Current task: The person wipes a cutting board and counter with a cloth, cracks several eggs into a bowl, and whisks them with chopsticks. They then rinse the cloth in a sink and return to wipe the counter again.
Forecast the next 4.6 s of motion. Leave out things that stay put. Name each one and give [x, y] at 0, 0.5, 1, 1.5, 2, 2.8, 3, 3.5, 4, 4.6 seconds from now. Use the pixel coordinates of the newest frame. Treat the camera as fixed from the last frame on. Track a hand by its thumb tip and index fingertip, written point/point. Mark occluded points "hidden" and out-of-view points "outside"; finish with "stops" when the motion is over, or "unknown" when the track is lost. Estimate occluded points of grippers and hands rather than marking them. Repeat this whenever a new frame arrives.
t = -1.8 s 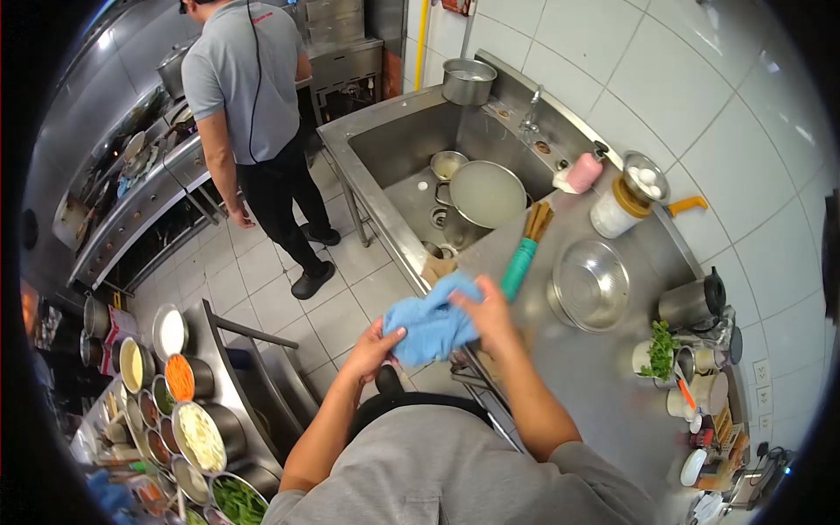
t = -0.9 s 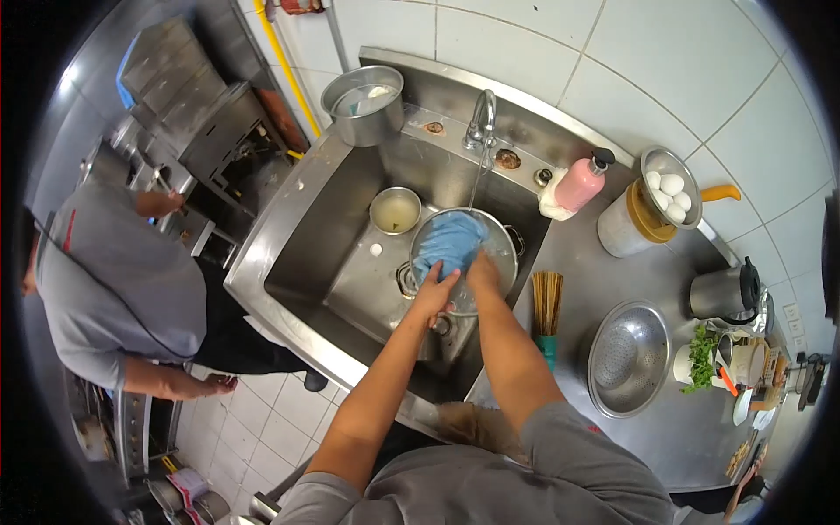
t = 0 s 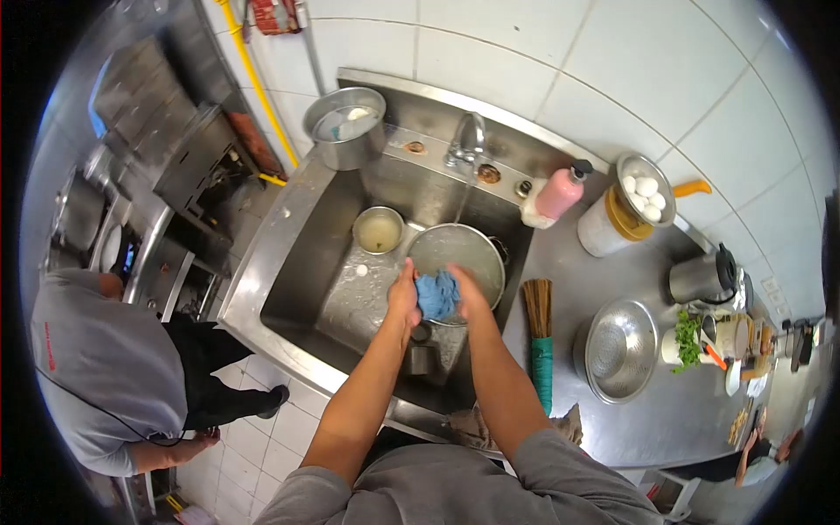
blue cloth: [437, 295] [431, 302] [428, 293] [429, 295] [438, 290] [455, 235] [446, 207] [457, 218] [465, 213] [465, 195]
left hand: [409, 264]/[421, 273] [428, 304]/[431, 282] [428, 300]/[430, 279] [425, 298]/[427, 279] [433, 289]/[440, 278] [454, 199]/[458, 201] [408, 155]/[414, 151] [440, 186]/[458, 198] [461, 188]/[457, 195] [479, 223]/[468, 216]
right hand: [453, 266]/[449, 269] [514, 165]/[499, 155] [477, 278]/[475, 279] [477, 222]/[473, 218] [453, 187]/[445, 182] [436, 261]/[442, 241] [459, 231]/[461, 223] [455, 216]/[458, 202] [474, 185]/[468, 183] [456, 168]/[450, 167]

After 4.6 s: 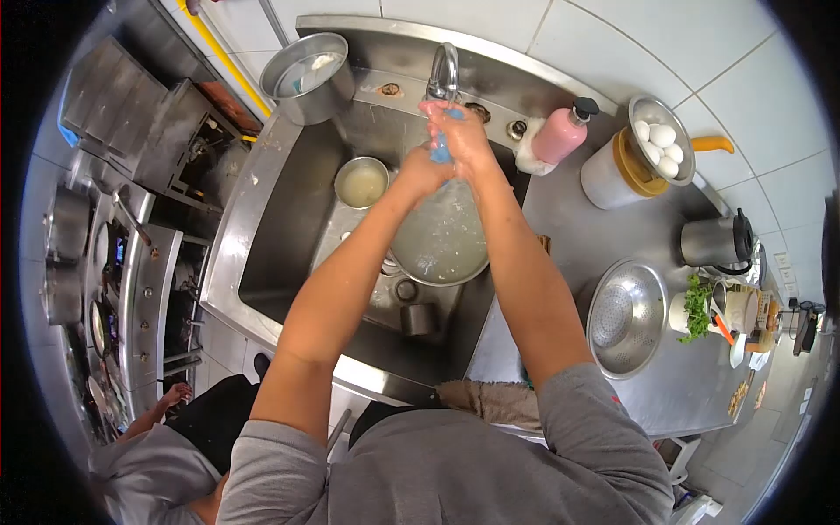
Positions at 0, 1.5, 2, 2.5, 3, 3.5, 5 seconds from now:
blue cloth: [442, 142] [446, 148] [444, 113] [407, 191] [379, 309] [379, 346] outside
left hand: [462, 173]/[450, 165] [438, 110]/[442, 127] [467, 148]/[457, 146] [407, 211]/[393, 196] [376, 314]/[383, 313] [338, 309]/[350, 309] [647, 511]/[648, 509]
right hand: [428, 111]/[422, 110] [449, 110]/[445, 109] [418, 95]/[409, 91] [427, 134]/[424, 155] [435, 109]/[435, 102] [410, 392]/[424, 377] outside/[632, 523]

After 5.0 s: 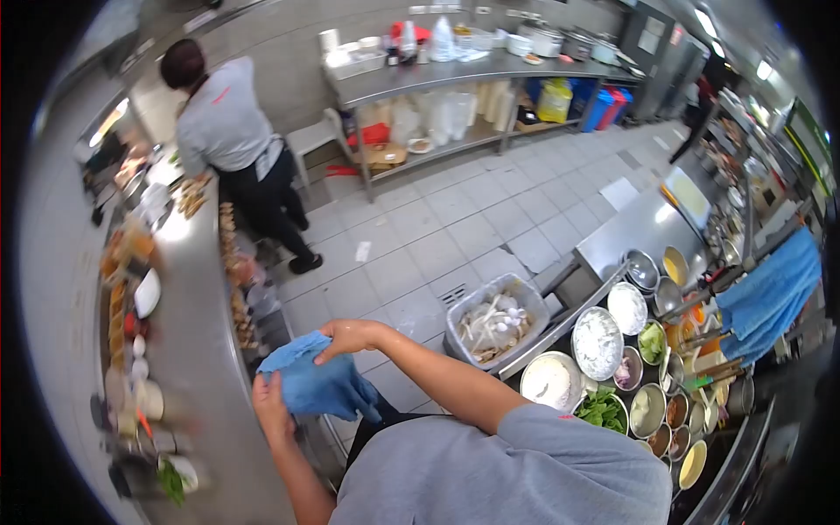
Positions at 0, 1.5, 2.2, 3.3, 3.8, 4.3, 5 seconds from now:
blue cloth: [318, 382] [519, 153] [573, 140] [664, 188] [664, 188] [664, 188] [672, 191]
left hand: [277, 374]/[277, 364] [487, 137]/[490, 138] [571, 123]/[569, 125] [613, 158]/[611, 161] [619, 157]/[618, 160] [611, 164]/[614, 168] [663, 186]/[666, 190]
right hand: [319, 368]/[313, 356] [555, 160]/[560, 167] [586, 152]/[583, 159] [658, 176]/[661, 189] [649, 174]/[651, 185] [653, 175]/[654, 185] [654, 261]/[668, 270]

